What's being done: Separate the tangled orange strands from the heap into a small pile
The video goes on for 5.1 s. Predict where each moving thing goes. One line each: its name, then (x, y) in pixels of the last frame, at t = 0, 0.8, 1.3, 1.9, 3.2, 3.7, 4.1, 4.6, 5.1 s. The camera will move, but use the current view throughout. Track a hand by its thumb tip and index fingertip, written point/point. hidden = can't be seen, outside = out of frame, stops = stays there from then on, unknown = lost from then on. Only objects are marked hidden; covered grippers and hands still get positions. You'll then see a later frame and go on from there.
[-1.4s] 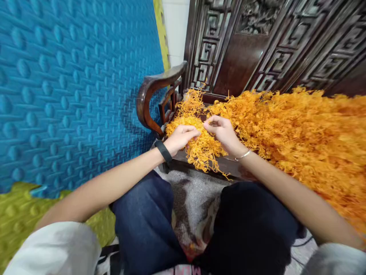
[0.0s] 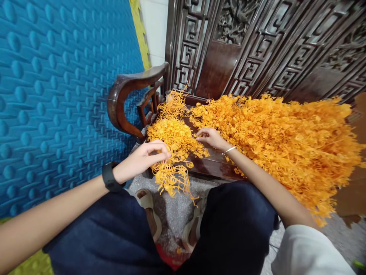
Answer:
tangled orange strand bunch: (172, 175) (176, 156) (176, 169) (171, 179) (168, 183) (160, 177) (165, 178) (171, 172) (174, 168)
left hand: (171, 156)/(167, 164) (167, 136)/(166, 141) (166, 136)/(165, 143) (183, 165)/(183, 165) (184, 150)/(176, 163) (174, 148)/(169, 159) (183, 160)/(177, 160) (183, 158)/(180, 152) (179, 142)/(180, 135)
right hand: (195, 140)/(197, 139) (200, 135)/(200, 136) (205, 129)/(203, 128) (181, 156)/(183, 146) (185, 136)/(195, 134) (202, 135)/(206, 133) (197, 139)/(196, 139) (194, 133)/(191, 132) (183, 148)/(186, 144)

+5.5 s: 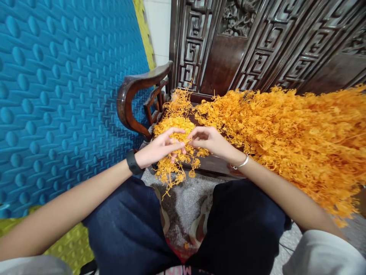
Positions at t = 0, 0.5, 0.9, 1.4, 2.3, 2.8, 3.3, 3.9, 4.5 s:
tangled orange strand bunch: (176, 165) (175, 166) (177, 167) (191, 162) (174, 167) (173, 191) (175, 175) (174, 172) (179, 169)
left hand: (186, 144)/(188, 135) (189, 152)/(188, 146) (191, 144)/(186, 150) (184, 122)/(184, 128) (178, 135)/(176, 145) (185, 146)/(182, 160) (184, 140)/(182, 153) (184, 138)/(182, 152) (185, 134)/(188, 148)
right hand: (188, 144)/(189, 141) (186, 140)/(187, 140) (184, 138)/(188, 139) (186, 125)/(187, 124) (180, 129)/(183, 131) (223, 109)/(224, 112) (202, 135)/(206, 133) (201, 148)/(198, 148) (181, 154)/(181, 149)

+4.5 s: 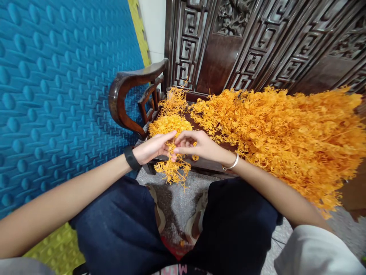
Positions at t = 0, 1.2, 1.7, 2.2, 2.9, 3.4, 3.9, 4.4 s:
tangled orange strand bunch: (174, 167) (167, 165) (167, 164) (166, 163) (169, 160) (172, 162) (169, 184) (163, 179)
left hand: (179, 132)/(183, 146) (182, 137)/(181, 144) (178, 135)/(176, 140) (182, 133)/(179, 137) (182, 136)/(174, 134) (183, 136)/(175, 135) (184, 160)/(174, 160) (180, 155)/(173, 154)
right hand: (175, 152)/(176, 147) (178, 151)/(177, 141) (180, 142)/(186, 140) (181, 133)/(183, 129) (183, 134)/(182, 133) (177, 137)/(184, 136) (222, 118)/(224, 118) (197, 141)/(197, 139)

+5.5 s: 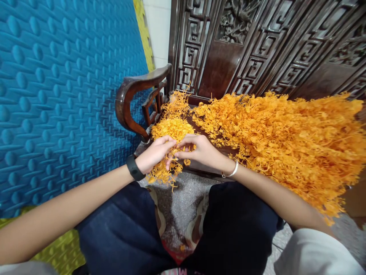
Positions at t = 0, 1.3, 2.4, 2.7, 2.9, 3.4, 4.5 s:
tangled orange strand bunch: (166, 169) (168, 161) (169, 171) (171, 165) (174, 169) (170, 167) (165, 156)
left hand: (178, 143)/(175, 147) (180, 134)/(177, 135) (180, 145)/(176, 151) (184, 142)/(181, 145) (181, 135)/(181, 139) (181, 130)/(182, 140) (164, 110)/(183, 120)
right hand: (175, 156)/(176, 151) (181, 139)/(185, 139) (214, 125)/(218, 125) (199, 146)/(199, 146) (199, 147)/(197, 147) (188, 132)/(185, 132) (183, 161)/(174, 148)

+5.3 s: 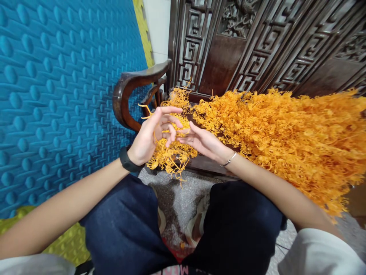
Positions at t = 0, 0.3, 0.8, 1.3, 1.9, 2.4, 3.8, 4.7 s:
tangled orange strand bunch: (170, 154) (164, 144) (174, 174) (172, 169) (176, 168) (186, 176) (178, 166) (176, 179)
left hand: (162, 105)/(182, 112) (177, 119)/(187, 121) (192, 138)/(182, 146) (194, 137)/(183, 145) (193, 136)/(179, 150) (198, 139)/(182, 154) (178, 126)/(185, 136) (196, 155)/(199, 145)
right hand: (187, 123)/(181, 132) (188, 138)/(188, 128) (193, 133)/(190, 128) (194, 131)/(189, 124) (195, 126)/(196, 126) (230, 110)/(233, 110) (204, 138)/(201, 138) (191, 160)/(186, 159)

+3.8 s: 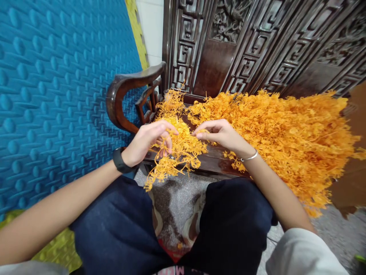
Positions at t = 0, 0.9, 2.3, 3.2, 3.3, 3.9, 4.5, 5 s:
tangled orange strand bunch: (170, 164) (169, 176) (157, 167) (160, 169) (161, 167) (168, 161) stops
left hand: (169, 125)/(177, 135) (187, 153)/(191, 144) (172, 142)/(163, 154) (169, 136)/(168, 143) (170, 134)/(168, 141) (176, 134)/(170, 139) (176, 128)/(172, 138) (177, 132)/(173, 140)
right hand: (195, 137)/(193, 138) (183, 158)/(178, 158) (205, 126)/(208, 121) (185, 131)/(186, 133) (179, 140)/(179, 140) (178, 139)/(182, 135) (180, 135)/(183, 133) (177, 139)/(180, 135)

